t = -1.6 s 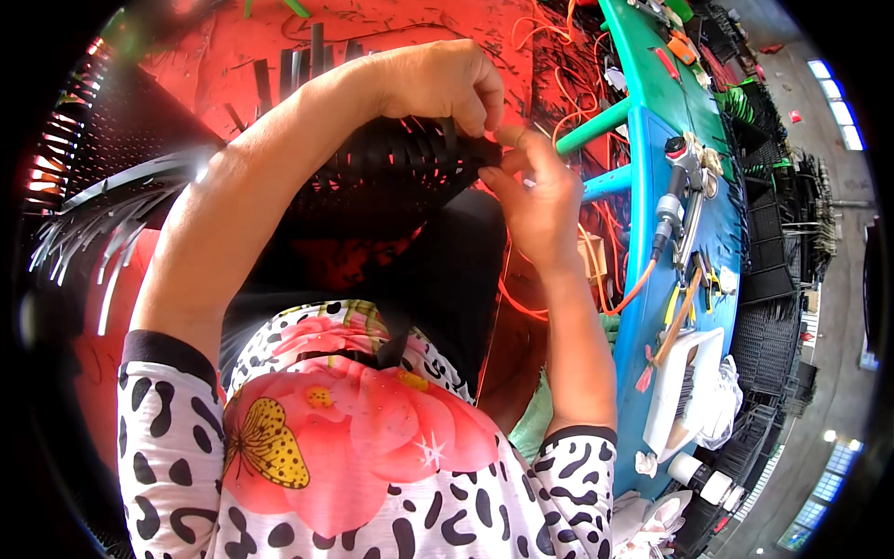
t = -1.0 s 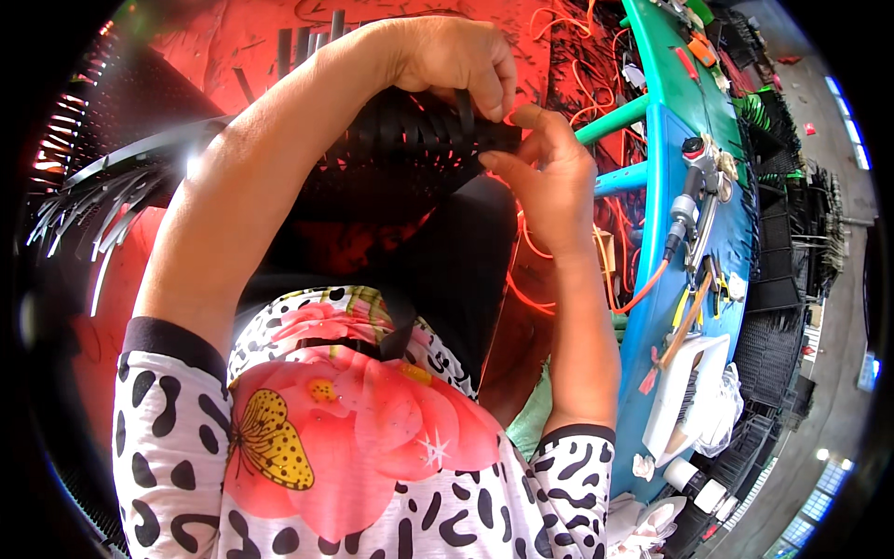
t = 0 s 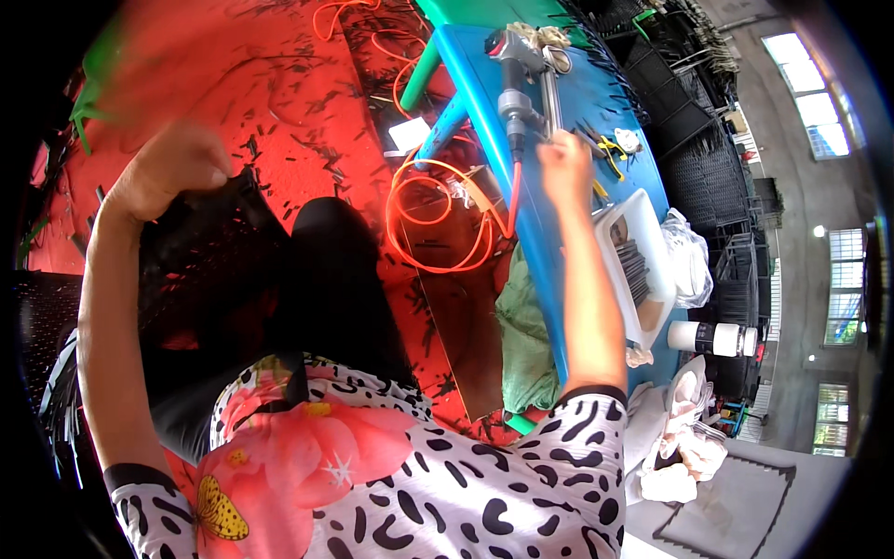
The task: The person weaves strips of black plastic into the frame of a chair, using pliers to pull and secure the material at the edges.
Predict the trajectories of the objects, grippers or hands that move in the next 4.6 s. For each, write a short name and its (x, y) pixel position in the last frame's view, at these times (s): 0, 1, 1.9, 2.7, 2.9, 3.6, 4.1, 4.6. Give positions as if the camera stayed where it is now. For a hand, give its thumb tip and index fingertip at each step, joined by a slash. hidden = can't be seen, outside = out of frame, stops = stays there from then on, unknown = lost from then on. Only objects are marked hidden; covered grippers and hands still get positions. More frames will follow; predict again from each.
black woven chair frame: (203, 266) (207, 258) (203, 272) (193, 257) stops
metal weaving blade with pink ribbon: (575, 238) (575, 238) (581, 296) (561, 326) (485, 316) (178, 185) (227, 157) (277, 163)
left hand: (221, 174)/(222, 173) (212, 183)/(213, 185) (229, 168)/(232, 166) (247, 166)/(252, 163) (251, 166)/(254, 164) (244, 171)/(251, 170) (241, 175)/(248, 173) (245, 179)/(248, 177)
right hand: (547, 149)/(558, 137) (593, 215)/(596, 204) (576, 294)/(581, 281) (577, 302)/(582, 295) (526, 306)/(525, 277) (384, 158)/(359, 125) (384, 133)/(366, 124) (362, 154)/(346, 149)

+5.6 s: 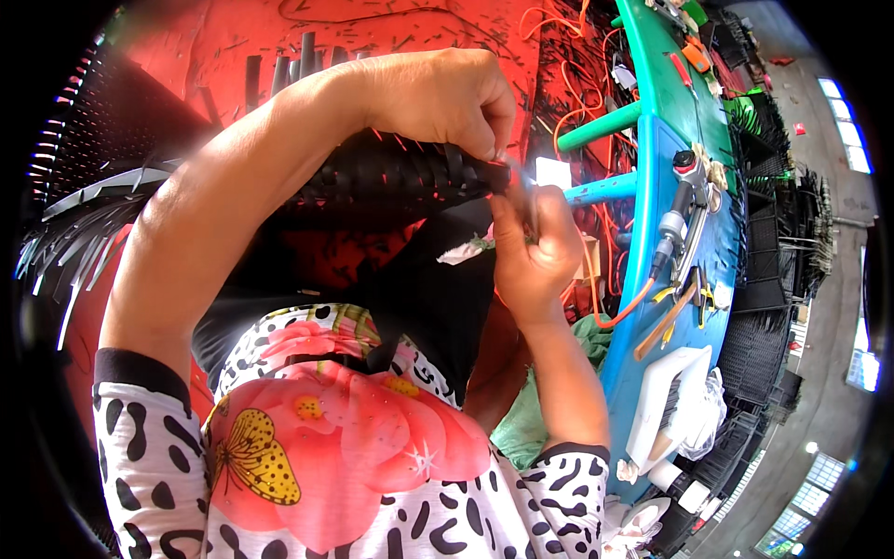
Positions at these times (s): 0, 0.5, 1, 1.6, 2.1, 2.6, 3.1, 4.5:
black woven chair frame: (356, 184) (356, 187) (356, 192) (355, 196) (354, 199) (349, 210) (345, 204) (339, 235)
metal weaving blade with pink ribbon: (521, 198) (555, 188) (544, 173) (566, 212) (549, 180) (518, 139) (591, 97) (567, 221)
left hand: (481, 151)/(485, 149) (483, 150)/(483, 150) (482, 148)/(479, 146) (476, 156)/(481, 150) (454, 164)/(468, 153) (445, 171)/(458, 161) (444, 173)/(455, 161) (424, 210)/(446, 200)
right hand: (492, 199)/(507, 197) (485, 186)/(502, 199) (488, 172)/(516, 167) (473, 204)/(519, 167) (443, 203)/(509, 158) (500, 156)/(497, 159) (550, 89)/(531, 94) (482, 230)/(490, 203)

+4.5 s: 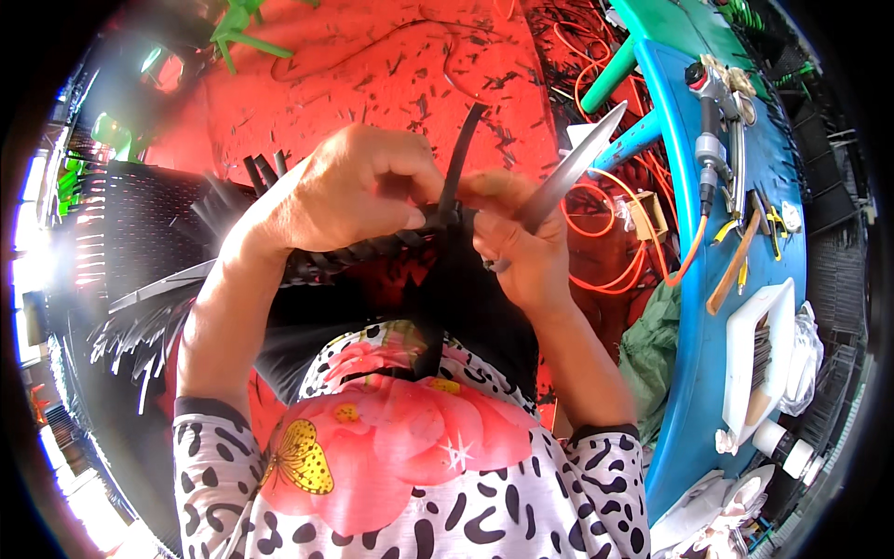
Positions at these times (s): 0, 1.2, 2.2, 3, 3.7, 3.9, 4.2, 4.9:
black woven chair frame: (335, 266) (346, 241) (340, 247) (345, 245) (350, 248) stops
metal weaving blade with pink ribbon: (559, 182) (532, 157) (525, 151) (503, 202) (475, 174) (496, 168) (476, 170) (481, 175)
left hand: (405, 221)/(422, 204) (446, 142)/(440, 149) (432, 138)/(425, 146) (433, 137)/(434, 141) (438, 134)/(435, 141) (444, 144)/(441, 145) stops
right hand: (472, 221)/(471, 192) (484, 178)/(469, 171) (470, 175)/(463, 164) (452, 232)/(468, 219) (459, 216)/(468, 209) (479, 218)/(480, 204) (467, 205)/(478, 197) (457, 207)/(467, 202)

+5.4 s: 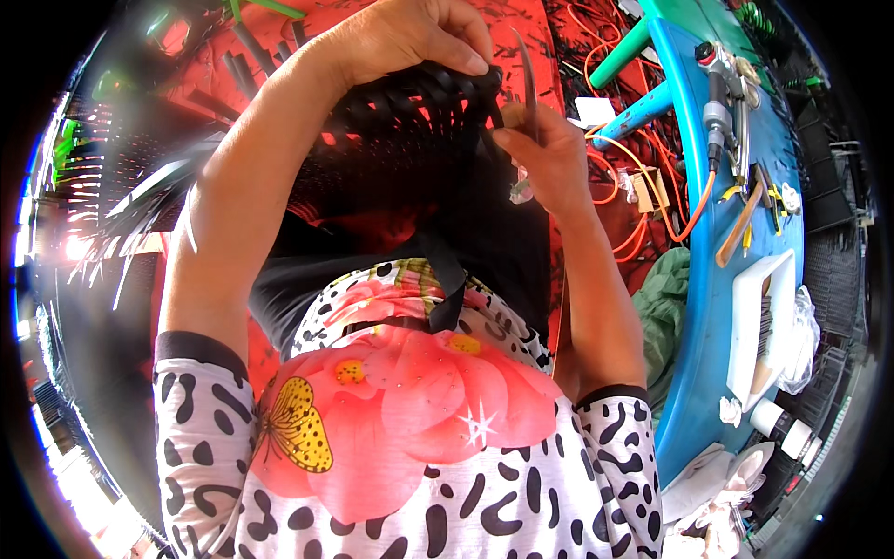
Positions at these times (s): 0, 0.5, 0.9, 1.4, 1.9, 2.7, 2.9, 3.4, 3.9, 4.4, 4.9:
metal weaving blade with pink ribbon: (531, 103) (538, 115) (537, 106) (527, 103) (527, 97) (522, 106) (533, 114) (529, 111) (527, 94) (496, 45) outside
left hand: (478, 70)/(484, 61) (479, 67)/(486, 60) (478, 66)/(484, 58) (480, 66)/(486, 58) (477, 69)/(482, 63) (476, 68)/(484, 60) (478, 69)/(484, 59) (465, 82)/(475, 64) (460, 70)/(477, 60) (470, 68)/(474, 62) (466, 75)/(474, 63)
right hand: (493, 129)/(496, 118) (500, 139)/(506, 135) (502, 132)/(508, 126) (496, 126)/(508, 130) (495, 123)/(507, 124) (491, 139)/(498, 135) (494, 143)/(497, 131) (489, 143)/(489, 126) (482, 118)/(491, 111) (477, 59)/(492, 47) (505, 2)/(525, 17)

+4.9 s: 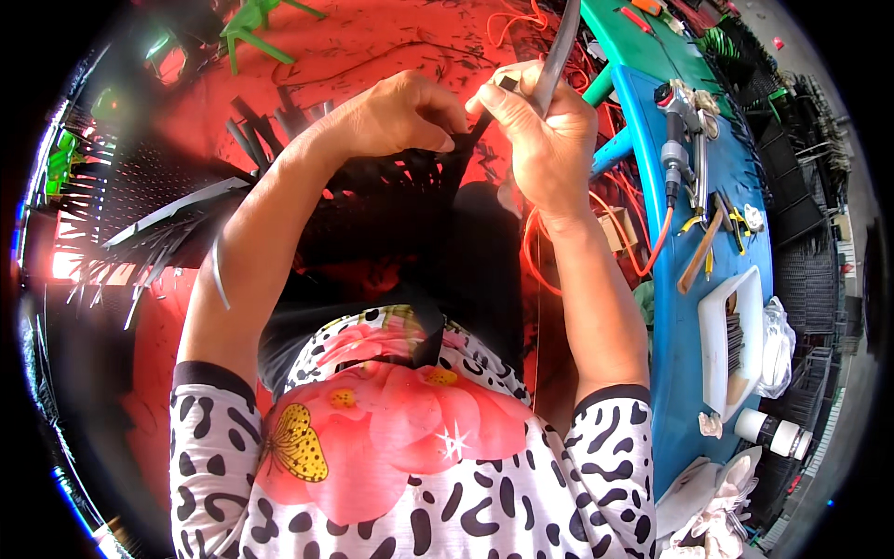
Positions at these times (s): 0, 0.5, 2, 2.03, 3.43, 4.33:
metal weaving blade with pink ribbon: (552, 73) (578, 107) (529, 86) (527, 94) (447, 181) (464, 194)
right hand: (478, 83)/(494, 95) (519, 103)/(504, 116) (493, 118)/(491, 110) (494, 126)/(491, 120) (476, 175)/(485, 164) (482, 173)/(492, 170)

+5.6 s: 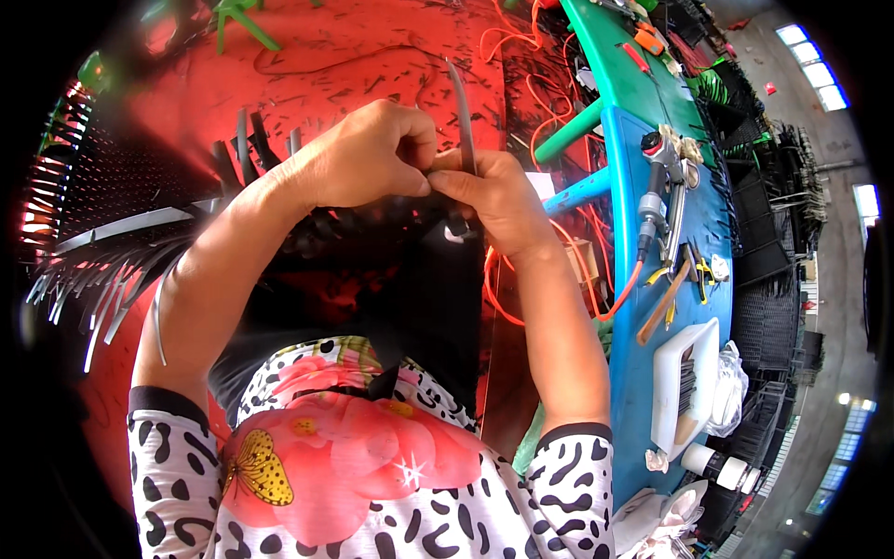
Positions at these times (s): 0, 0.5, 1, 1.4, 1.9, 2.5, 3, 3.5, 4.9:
black woven chair frame: (342, 235) (335, 239) (331, 252) (345, 249) (343, 246) (342, 229) (355, 204) (339, 217) (317, 242)
metal weaving blade with pink ribbon: (467, 143) (525, 110) (491, 105) (476, 200) (448, 182) (446, 179) (435, 169) (510, 155) (529, 160)
left hand: (417, 183)/(417, 166) (409, 195)/(424, 179) (412, 195)/(421, 172) (414, 192)/(415, 169) (418, 174)/(415, 165) (435, 145)/(427, 136) (447, 128)/(439, 124) (428, 161)/(414, 155) (415, 169)/(411, 156)
right hand: (430, 167)/(424, 177) (488, 112)/(474, 119) (460, 110)/(456, 119) (422, 221)/(438, 191) (417, 206)/(429, 173) (414, 197)/(439, 179) (424, 187)/(441, 165) (479, 139)/(462, 158) (488, 158)/(484, 156)

